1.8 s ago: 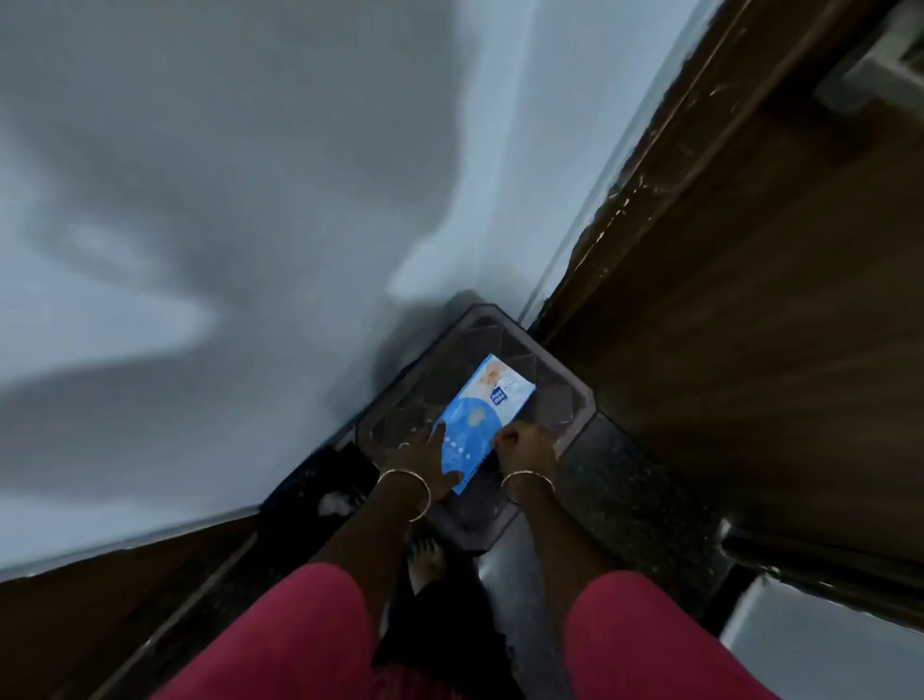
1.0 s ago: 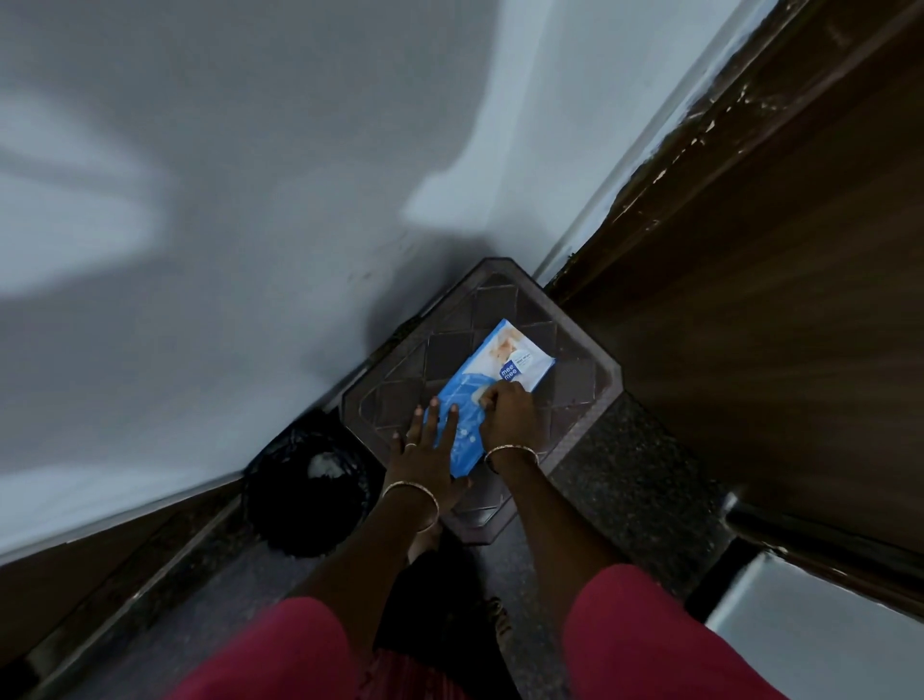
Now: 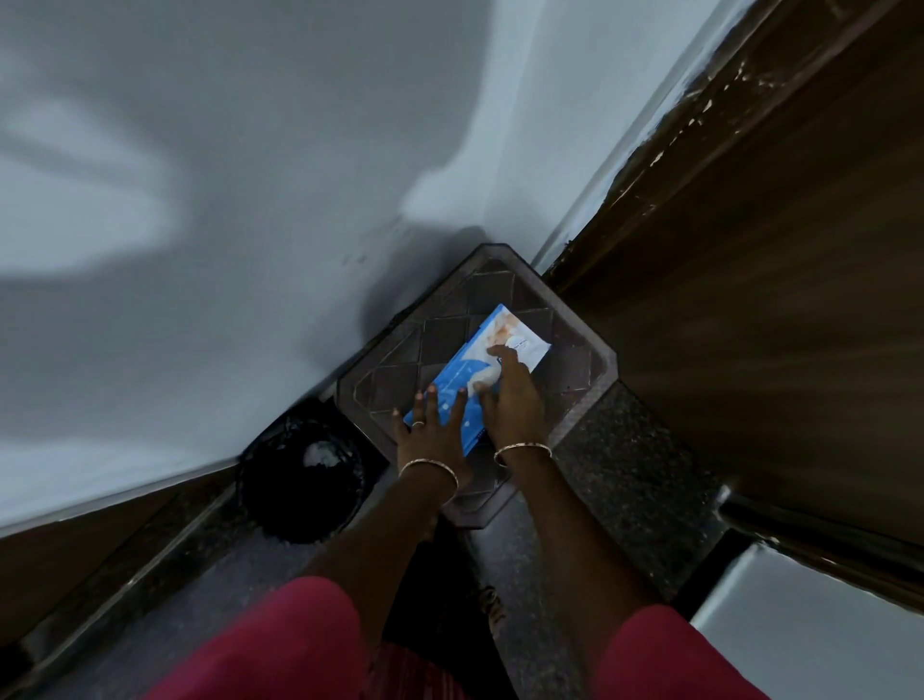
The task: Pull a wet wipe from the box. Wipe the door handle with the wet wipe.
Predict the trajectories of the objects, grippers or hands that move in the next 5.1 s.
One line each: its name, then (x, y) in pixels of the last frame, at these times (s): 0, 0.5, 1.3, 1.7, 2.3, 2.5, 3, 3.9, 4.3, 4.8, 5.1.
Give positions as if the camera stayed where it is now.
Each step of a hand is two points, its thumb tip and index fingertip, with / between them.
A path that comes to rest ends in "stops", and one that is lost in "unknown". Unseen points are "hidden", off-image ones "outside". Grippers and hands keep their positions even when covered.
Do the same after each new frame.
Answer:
white wet wipe: (488, 374) (493, 362) (605, 387) (884, 388) outside outside outside outside outside outside outside
left hand: (460, 461)/(460, 385) (462, 450)/(463, 385) (520, 419)/(499, 384) (834, 396)/(835, 406) outside outside outside outside outside outside outside
right hand: (483, 381)/(493, 354) (515, 359)/(509, 359) (618, 383)/(610, 365) (912, 387)/(859, 361) outside outside outside outside outside outside outside

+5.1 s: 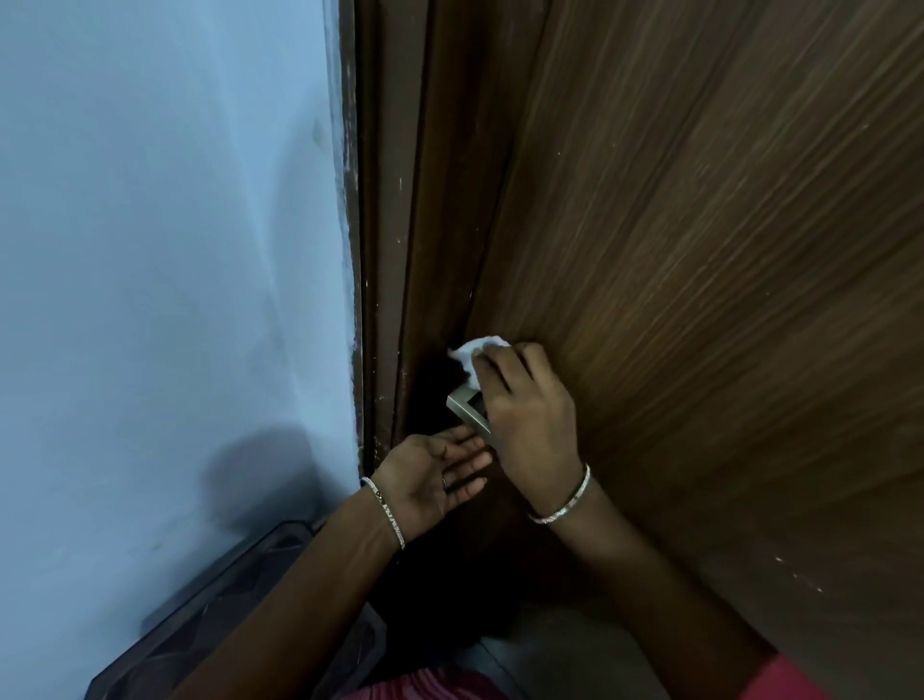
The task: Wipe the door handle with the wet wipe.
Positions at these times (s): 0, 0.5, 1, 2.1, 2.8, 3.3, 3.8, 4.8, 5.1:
white wet wipe: (475, 355) (454, 377) (475, 349) (463, 373) (463, 377) (447, 391) (452, 386) (505, 417) (536, 441)
left hand: (465, 457)/(483, 429) (458, 397)/(460, 355) (470, 353)/(461, 346) (468, 361)/(471, 395) (473, 371)/(461, 374) (454, 385)/(457, 395) (456, 386)/(453, 394) (490, 447)/(489, 417) (513, 476)/(519, 439)
right hand: (492, 384)/(486, 354) (470, 402)/(463, 376) (520, 453)/(508, 425) (515, 460)/(507, 432) (513, 456)/(503, 430) (510, 456)/(504, 430) (509, 456)/(504, 436) (525, 450)/(509, 437) (538, 437)/(526, 434)

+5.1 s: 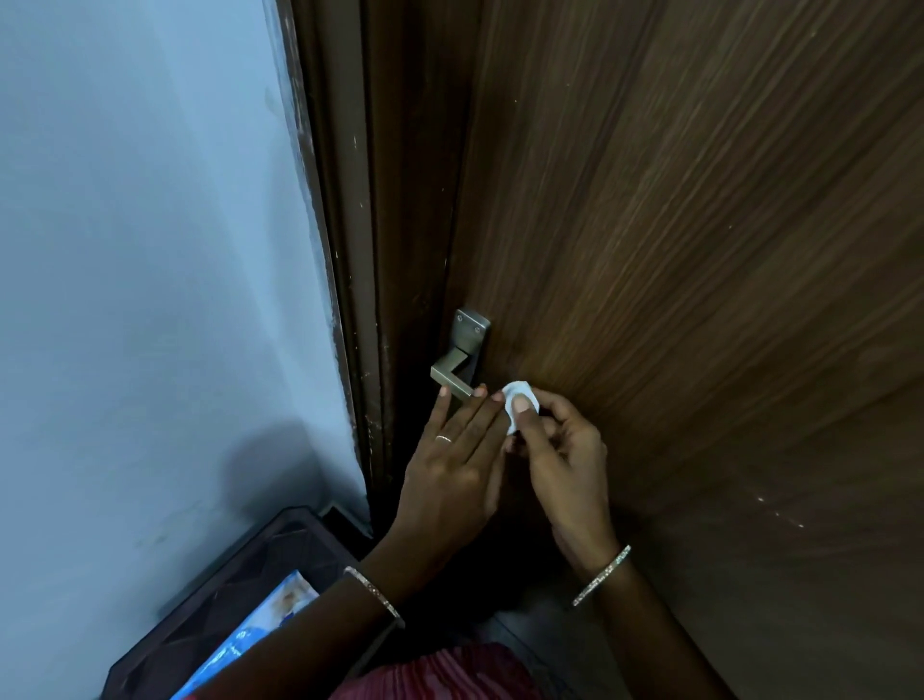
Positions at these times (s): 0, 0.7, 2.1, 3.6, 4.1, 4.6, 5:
white wet wipe: (520, 403) (447, 392) (432, 370) (472, 405) (448, 378) (451, 391) (453, 385)
left hand: (499, 439)/(504, 403) (430, 391)/(441, 370) (432, 402)/(454, 404) (447, 395)/(458, 401) (435, 366)/(435, 356) (434, 354)/(436, 356) (432, 346)/(445, 364)
right hand: (520, 398)/(509, 397) (461, 396)/(461, 379) (442, 399)/(437, 377) (499, 432)/(494, 406) (494, 426)/(491, 392) (521, 436)/(516, 422) (520, 424)/(513, 429)

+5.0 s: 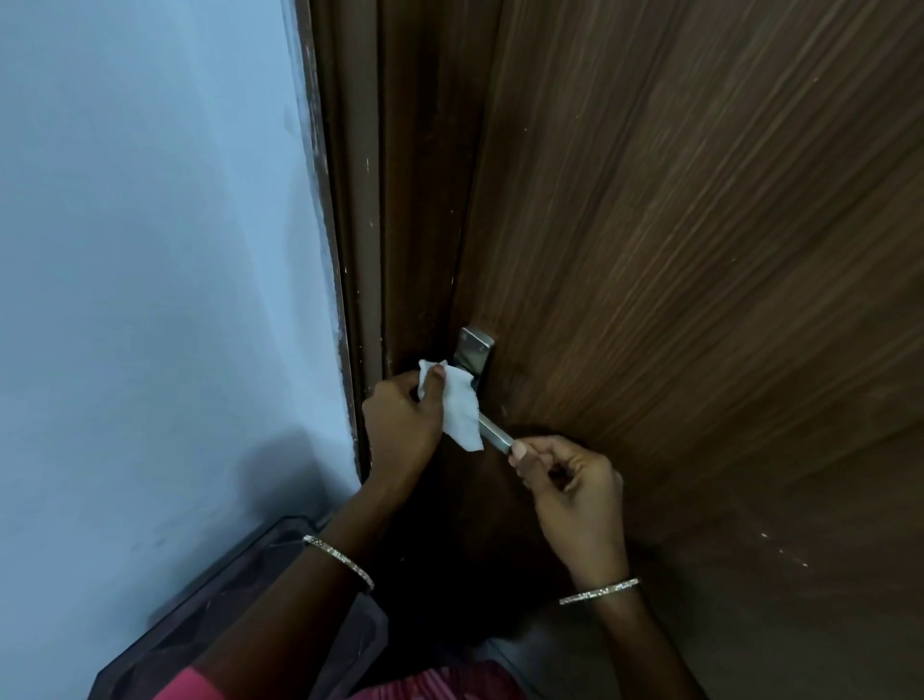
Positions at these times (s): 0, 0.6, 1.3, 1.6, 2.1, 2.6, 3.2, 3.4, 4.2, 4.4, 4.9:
white wet wipe: (455, 403) (469, 344) (464, 360) (457, 390) (457, 403) (457, 415) (489, 436) (495, 442) (515, 418) (480, 362) (473, 376)
left hand: (435, 363)/(447, 381) (461, 342)/(460, 318) (454, 336)/(459, 333) (439, 358)/(451, 402) unknown
right hand: (520, 446)/(513, 450) (517, 449)/(513, 449) (520, 448)/(513, 446) (518, 451)/(511, 451) (515, 455)/(510, 449) (515, 463)/(513, 448) (533, 425)/(478, 427) (512, 424)/(467, 417) (515, 414)/(509, 385) (494, 378)/(483, 355) (482, 385)/(469, 363)

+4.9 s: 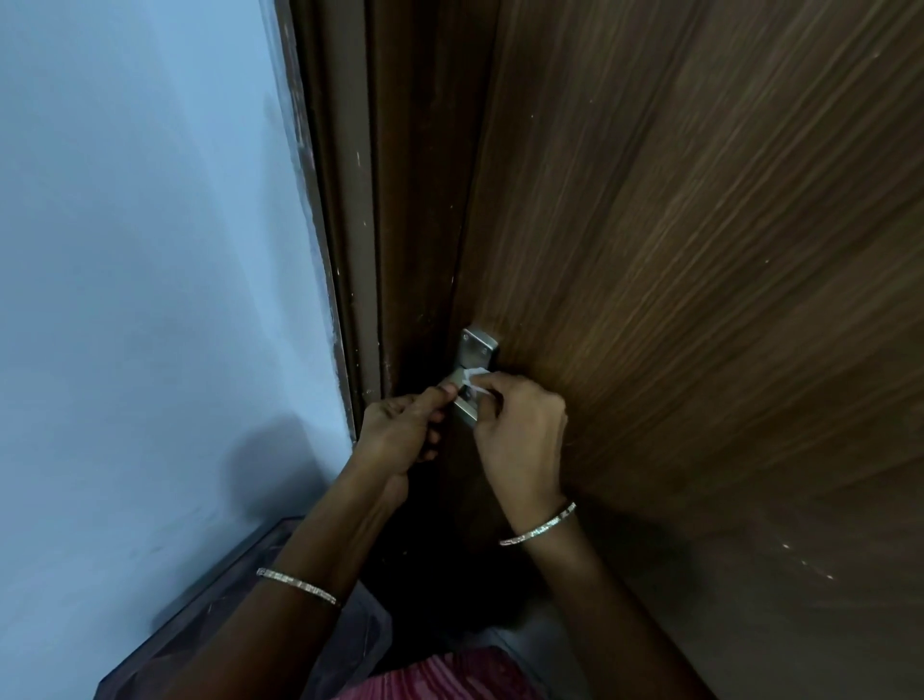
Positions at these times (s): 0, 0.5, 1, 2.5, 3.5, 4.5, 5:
white wet wipe: (475, 380) (471, 415) (486, 358) (475, 340) (496, 365) (456, 346) (440, 359)
left hand: (452, 382)/(445, 408) (449, 382)/(449, 408) (450, 383)/(449, 409) (452, 391)/(443, 399) (473, 380)/(472, 366) (452, 347)/(454, 349) (437, 370)/(442, 379)
right hand: (485, 389)/(471, 365) (479, 405)/(470, 391) (488, 379)/(486, 357) (475, 372)/(462, 330) (504, 447)/(490, 424) (501, 443)/(492, 430) (502, 443)/(494, 430)

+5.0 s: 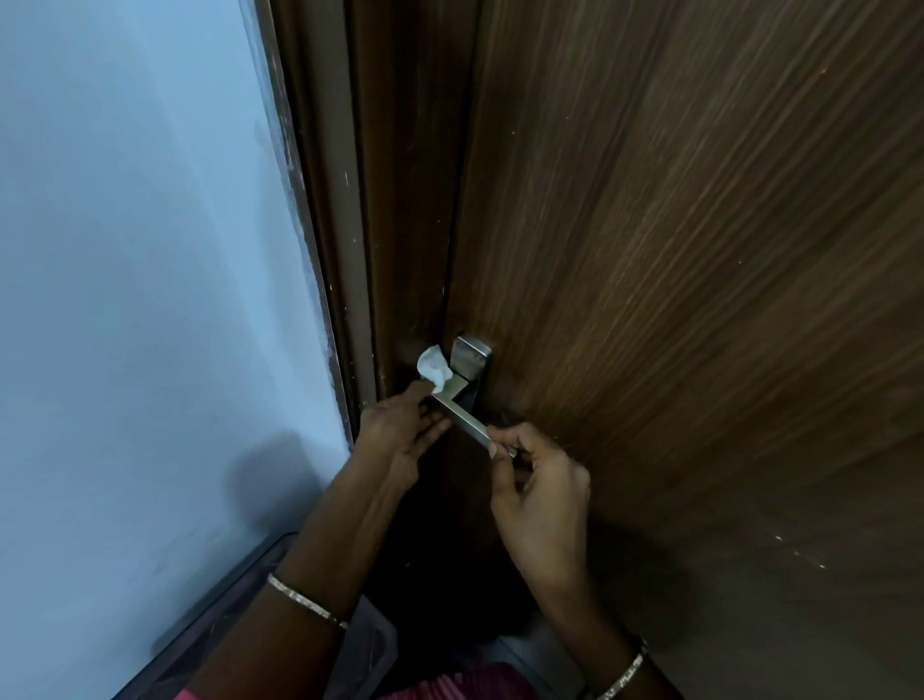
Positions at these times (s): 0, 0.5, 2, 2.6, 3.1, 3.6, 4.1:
white wet wipe: (435, 368) (430, 400) (494, 442) (519, 461) (531, 462) (438, 408) (477, 440)
left hand: (432, 379)/(437, 388) (429, 420)/(432, 415) (475, 450)/(485, 441) (441, 428)/(456, 427) (442, 442)/(458, 435) (431, 448)/(448, 439) (426, 443)/(443, 435)
right hand: (498, 449)/(490, 436) (497, 450)/(490, 434) (541, 435)/(502, 427) (516, 471)/(516, 438) (530, 468)/(523, 443) (439, 426)/(432, 389) (491, 461)/(473, 420)

